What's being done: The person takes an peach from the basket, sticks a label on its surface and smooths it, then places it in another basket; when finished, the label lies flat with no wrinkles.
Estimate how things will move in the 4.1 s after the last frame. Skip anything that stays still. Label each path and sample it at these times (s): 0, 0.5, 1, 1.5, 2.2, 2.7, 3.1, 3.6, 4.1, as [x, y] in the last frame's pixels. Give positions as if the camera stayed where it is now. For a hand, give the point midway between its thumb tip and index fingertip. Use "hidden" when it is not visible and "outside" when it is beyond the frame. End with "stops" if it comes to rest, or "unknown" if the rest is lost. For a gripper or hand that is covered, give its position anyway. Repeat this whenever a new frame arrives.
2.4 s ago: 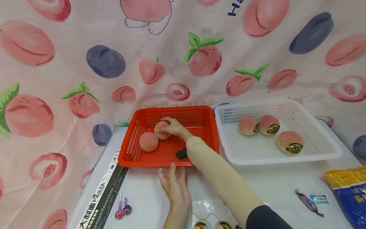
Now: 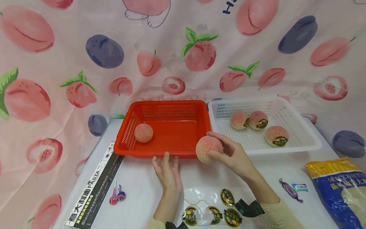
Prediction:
pink peach: [209, 149] [213, 177] [213, 171] stops
black and gold label sticker: [228, 198] [228, 198] [228, 198] [228, 198] [228, 197] [225, 184] [217, 176] [214, 175] [212, 179]
left hand: [163, 151] [164, 151] [168, 151] [194, 171] [198, 196] [199, 193] [199, 169] [206, 166] [209, 171]
right hand: [210, 144] [213, 169] [213, 165] [229, 172] [226, 196] [228, 186] [220, 180] [218, 177] [217, 170]

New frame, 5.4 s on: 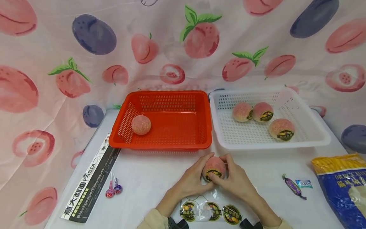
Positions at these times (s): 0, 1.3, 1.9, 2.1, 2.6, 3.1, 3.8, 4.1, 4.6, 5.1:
pink peach: [214, 170] [212, 170] [209, 168] [205, 166] [195, 139] [212, 123] [235, 104] [246, 106] [262, 116] [261, 129]
black and gold label sticker: [213, 175] [213, 176] [208, 174] [204, 173] [194, 144] [212, 127] [237, 105] [249, 106] [265, 118] [266, 132]
left hand: [215, 168] [214, 167] [210, 166] [206, 163] [196, 136] [213, 119] [236, 99] [248, 100] [262, 114] [266, 125]
right hand: [214, 167] [280, 146] unknown

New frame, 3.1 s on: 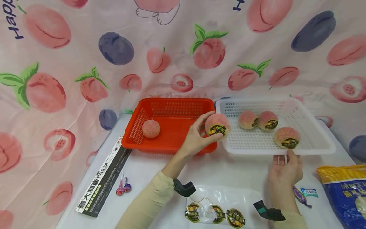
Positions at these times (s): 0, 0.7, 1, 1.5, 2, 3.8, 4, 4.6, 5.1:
pink peach: [217, 127] [239, 110] [250, 112] [266, 123] [265, 136] stops
black and gold label sticker: [217, 130] [241, 111] [252, 112] [269, 124] [270, 138] stops
left hand: [218, 123] [240, 106] [252, 107] [266, 121] [270, 132] [264, 132] [255, 135] [215, 158] [173, 157]
right hand: [294, 150] [293, 150] [293, 149] [294, 149] [294, 148] [291, 147] [292, 147] [307, 156] [328, 159]

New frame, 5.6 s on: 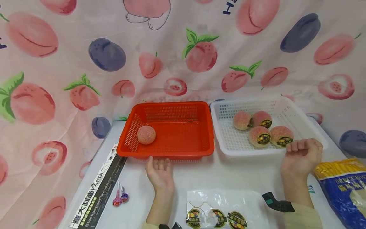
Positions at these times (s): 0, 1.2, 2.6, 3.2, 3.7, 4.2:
left hand: [154, 155] [163, 153] stops
right hand: [306, 141] [213, 99] [150, 120] [143, 131] [142, 132] [139, 128]

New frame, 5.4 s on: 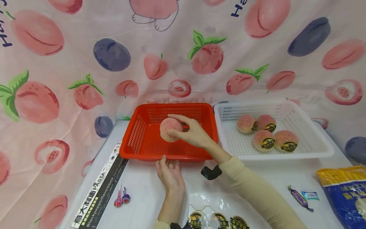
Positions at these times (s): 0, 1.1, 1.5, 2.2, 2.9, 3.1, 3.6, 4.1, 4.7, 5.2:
pink peach: [171, 130] [205, 155] [218, 177] stops
black and gold label sticker: [239, 223] [239, 223] [239, 223] [239, 223] [239, 223] [239, 223] [241, 227] [241, 206] [224, 181] [224, 182]
left hand: [167, 156] [166, 156] [166, 156] [187, 161] [213, 194] [213, 196] [212, 196] [210, 189] [216, 171] [218, 175]
right hand: [170, 124] [207, 151] [220, 172] [222, 170] [239, 185] [238, 207] [238, 227] [241, 210] [231, 185] [231, 184]

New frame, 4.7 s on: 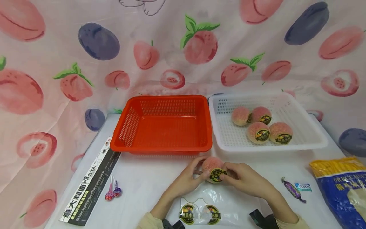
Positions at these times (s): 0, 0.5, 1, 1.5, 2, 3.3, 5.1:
pink peach: [213, 170] [213, 171] [212, 176] [213, 176] [213, 177] [214, 178] [197, 133]
black and gold label sticker: [217, 175] [218, 175] [215, 184] [215, 184] [213, 185] [214, 183] [197, 139]
left hand: [209, 164] [211, 168] [212, 171] [212, 172] [211, 174] [216, 174] [196, 129]
right hand: [224, 178] [224, 177] [215, 172] [215, 171] [216, 172] [273, 149] [288, 147]

